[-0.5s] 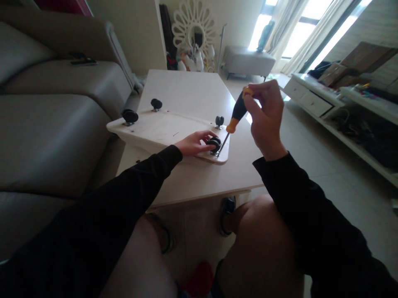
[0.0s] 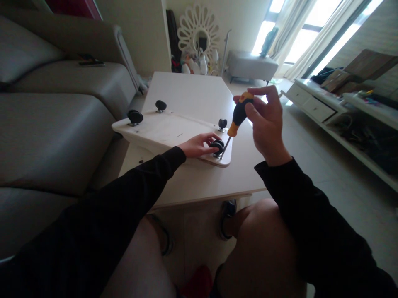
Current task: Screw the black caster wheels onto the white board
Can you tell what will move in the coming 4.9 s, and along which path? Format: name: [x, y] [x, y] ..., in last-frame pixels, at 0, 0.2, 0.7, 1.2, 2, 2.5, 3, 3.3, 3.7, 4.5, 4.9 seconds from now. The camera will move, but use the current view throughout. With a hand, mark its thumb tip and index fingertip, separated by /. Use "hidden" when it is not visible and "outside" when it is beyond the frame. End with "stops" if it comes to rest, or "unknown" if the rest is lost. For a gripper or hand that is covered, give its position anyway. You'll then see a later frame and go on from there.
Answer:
black and yellow screwdriver: [236, 122] [237, 123] [238, 122] [239, 123] [240, 124] [242, 123] [273, 108] [260, 114] [225, 127] [201, 137] [202, 137]
left hand: [219, 150]/[221, 143] [219, 150]/[221, 143] [219, 150]/[221, 143] [219, 150]/[221, 143] [219, 150]/[221, 143] [219, 150]/[221, 143] [219, 154]/[221, 140] [211, 146]/[214, 136] [150, 115]/[148, 111] [140, 164]/[143, 162] [142, 165]/[144, 162]
right hand: [244, 103]/[248, 96] [240, 106]/[251, 96] [243, 107]/[253, 96] [242, 108]/[253, 96] [239, 108]/[253, 95] [238, 110]/[254, 96] [288, 83]/[318, 73] [269, 95]/[299, 76] [225, 117]/[252, 84] [201, 136]/[211, 100] [202, 136]/[214, 101]

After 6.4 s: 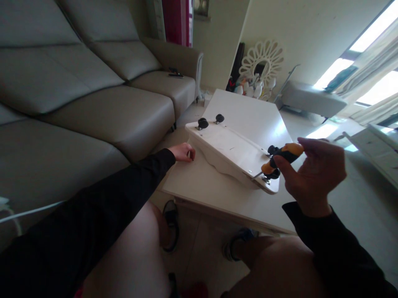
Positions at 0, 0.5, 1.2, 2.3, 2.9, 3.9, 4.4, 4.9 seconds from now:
black and yellow screwdriver: [275, 162] [274, 163] [275, 162] [278, 154] [276, 153] [269, 148] [279, 146] [284, 145]
small metal screw: hidden hidden hidden [228, 175] [228, 176] [227, 172] [233, 171] [239, 168]
left hand: [189, 160]/[192, 161] [195, 167]/[200, 168] [200, 174]/[202, 172] [227, 179]/[228, 171] [230, 179]/[230, 171] [230, 176]/[230, 168] [225, 163]/[223, 164] [220, 164]/[220, 166]
right hand: [271, 158]/[302, 139] [269, 158]/[297, 138] [269, 158]/[294, 140] [295, 143]/[314, 133] [293, 142]/[314, 135] [281, 144]/[300, 130] [293, 140]/[307, 131] [302, 135]/[311, 133]

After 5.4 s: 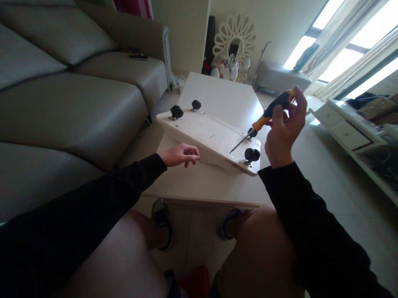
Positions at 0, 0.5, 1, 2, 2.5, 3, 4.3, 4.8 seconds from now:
black and yellow screwdriver: [264, 118] [254, 117] [259, 118] hidden hidden [256, 118] [251, 153] [200, 233]
left hand: [199, 159]/[197, 160] [195, 160]/[194, 160] [195, 161]/[194, 161] [197, 161]/[195, 161] [197, 161]/[195, 161] [197, 161]/[196, 161] [202, 165]/[199, 165] [205, 172]/[200, 171]
right hand: [276, 108]/[295, 89] [259, 111]/[274, 91] [268, 107]/[284, 90] unknown

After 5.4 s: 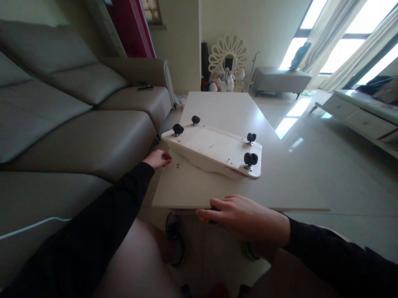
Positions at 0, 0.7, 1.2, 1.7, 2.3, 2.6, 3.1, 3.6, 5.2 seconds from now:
black and yellow screwdriver: [209, 216] [203, 212] [228, 175] [260, 147] [263, 147] [264, 147] [265, 147] [268, 140] [275, 116]
small metal screw: hidden hidden hidden hidden [222, 172] [224, 173] [225, 172] [223, 169] [234, 155]
left hand: [172, 161]/[171, 160] [181, 166]/[178, 165] [187, 164]/[182, 164] [209, 178]/[208, 176] [224, 176]/[223, 170] [225, 176]/[225, 169] [226, 176]/[225, 168] [222, 172]/[222, 166] [201, 161]/[199, 162]
right hand: [220, 221]/[198, 213] [214, 217]/[191, 210] [228, 181]/[221, 160] [268, 144]/[285, 123] [270, 145]/[292, 128] [272, 144]/[293, 129] [271, 142]/[293, 130] [274, 137]/[296, 123] [280, 110]/[304, 91]

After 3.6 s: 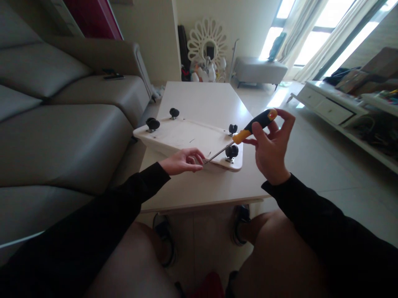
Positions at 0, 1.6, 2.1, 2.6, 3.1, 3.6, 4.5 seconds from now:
black and yellow screwdriver: [246, 132] [252, 105] [260, 129] [264, 137] [257, 141] [243, 141] [241, 139]
small metal screw: [204, 165] [214, 149] stops
left hand: [203, 169]/[203, 161] [180, 158]/[179, 159] [161, 166]/[159, 163] [161, 166]/[159, 164] [186, 178]/[183, 174] [202, 174]/[202, 165] [205, 175]/[205, 166]
right hand: [251, 127]/[272, 112] [256, 99]/[278, 77] [267, 128]/[301, 95] [266, 138]/[308, 103] [260, 138]/[292, 113] [247, 137]/[273, 118] [246, 134]/[272, 116]

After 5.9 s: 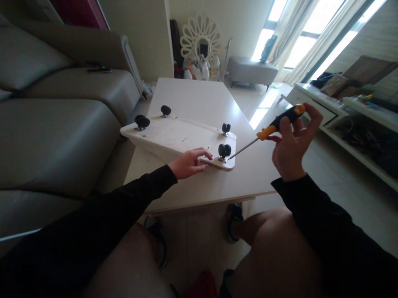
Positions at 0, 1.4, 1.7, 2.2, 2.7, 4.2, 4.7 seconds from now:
left hand: [207, 167]/[212, 162] [214, 157]/[221, 154] [215, 157]/[221, 154] [214, 157]/[220, 155] [214, 157]/[219, 156] [213, 163]/[216, 162] [213, 164]/[216, 162]

